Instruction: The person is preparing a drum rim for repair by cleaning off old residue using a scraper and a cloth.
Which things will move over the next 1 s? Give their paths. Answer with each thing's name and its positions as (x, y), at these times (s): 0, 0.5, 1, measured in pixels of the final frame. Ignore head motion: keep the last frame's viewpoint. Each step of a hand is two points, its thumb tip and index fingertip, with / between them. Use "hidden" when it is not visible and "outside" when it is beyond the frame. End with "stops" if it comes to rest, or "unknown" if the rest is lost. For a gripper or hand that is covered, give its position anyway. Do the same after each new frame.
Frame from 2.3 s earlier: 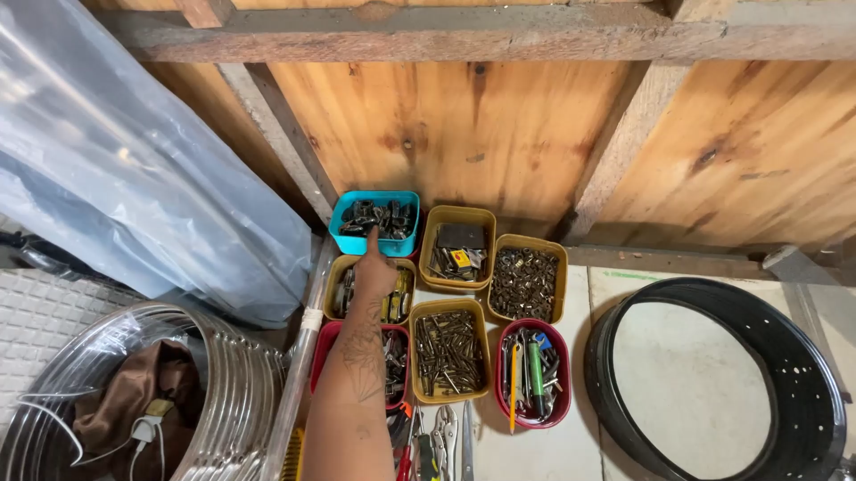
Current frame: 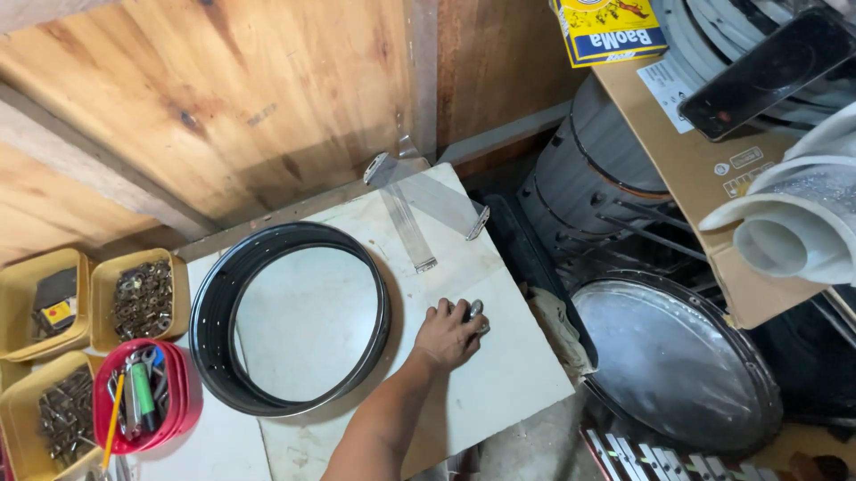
small chrome drum lugs: (477, 317) (444, 342) (412, 369)
left hand: (478, 338)/(482, 319) (447, 353)/(441, 331) (401, 361)/(404, 347)

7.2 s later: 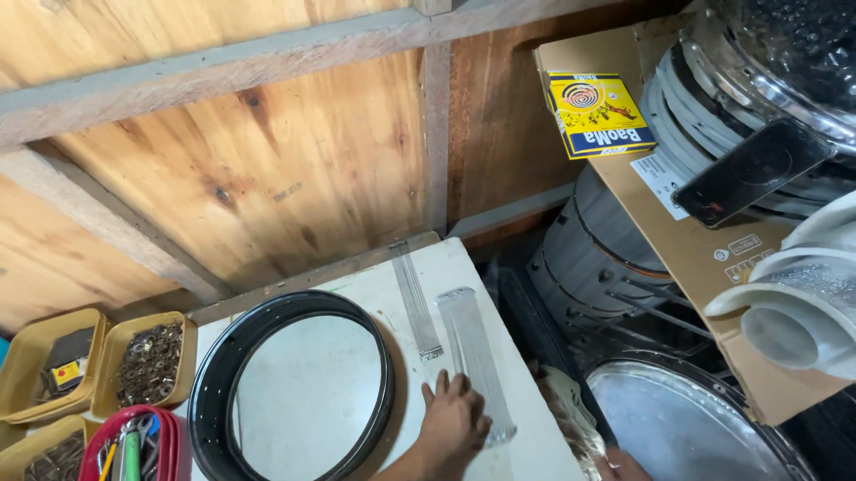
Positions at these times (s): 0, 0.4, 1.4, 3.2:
wide snare wire strip: (475, 365) (491, 384) (510, 370) (513, 399)
narrow snare wire strip: (415, 301) (414, 289) (413, 286) (545, 375)
left hand: (489, 420)/(478, 410) (442, 328)/(430, 319) (423, 301)/(405, 311) unknown
right hand: (582, 431)/(593, 428) (490, 388)/(542, 359) (514, 352)/(521, 343) (523, 410)/(524, 402)

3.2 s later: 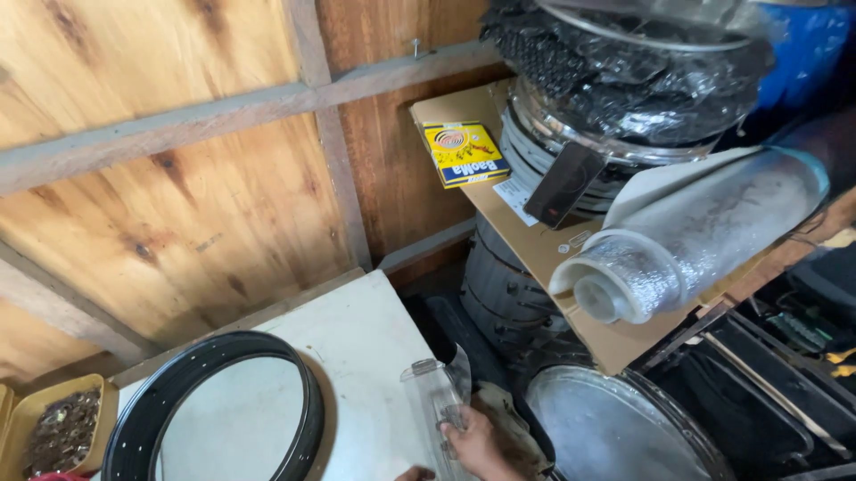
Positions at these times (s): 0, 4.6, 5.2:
beige cloth: (510, 428) hidden (456, 370)

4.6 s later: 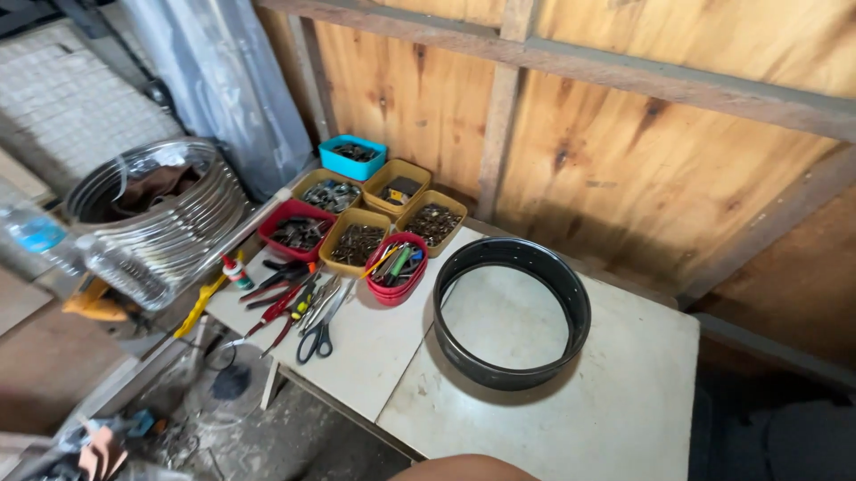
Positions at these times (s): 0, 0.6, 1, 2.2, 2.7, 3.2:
beige cloth: hidden outside (589, 438) (584, 396) (477, 325) (493, 328)

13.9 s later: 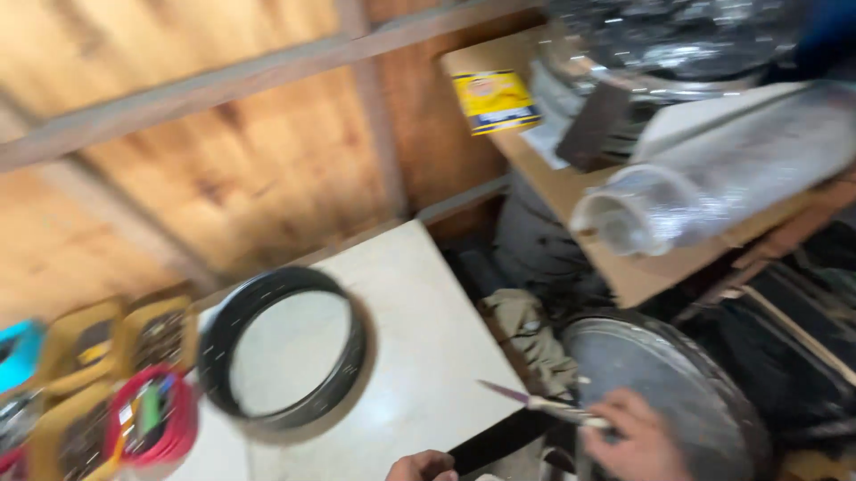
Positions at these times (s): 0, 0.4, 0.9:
scraper knife with pale handle: (542, 404) (321, 473) outside
left hand: (449, 472)/(451, 470) (337, 470)/(351, 472) outside
right hand: (587, 426)/(588, 412) outside (329, 390)/(337, 383)

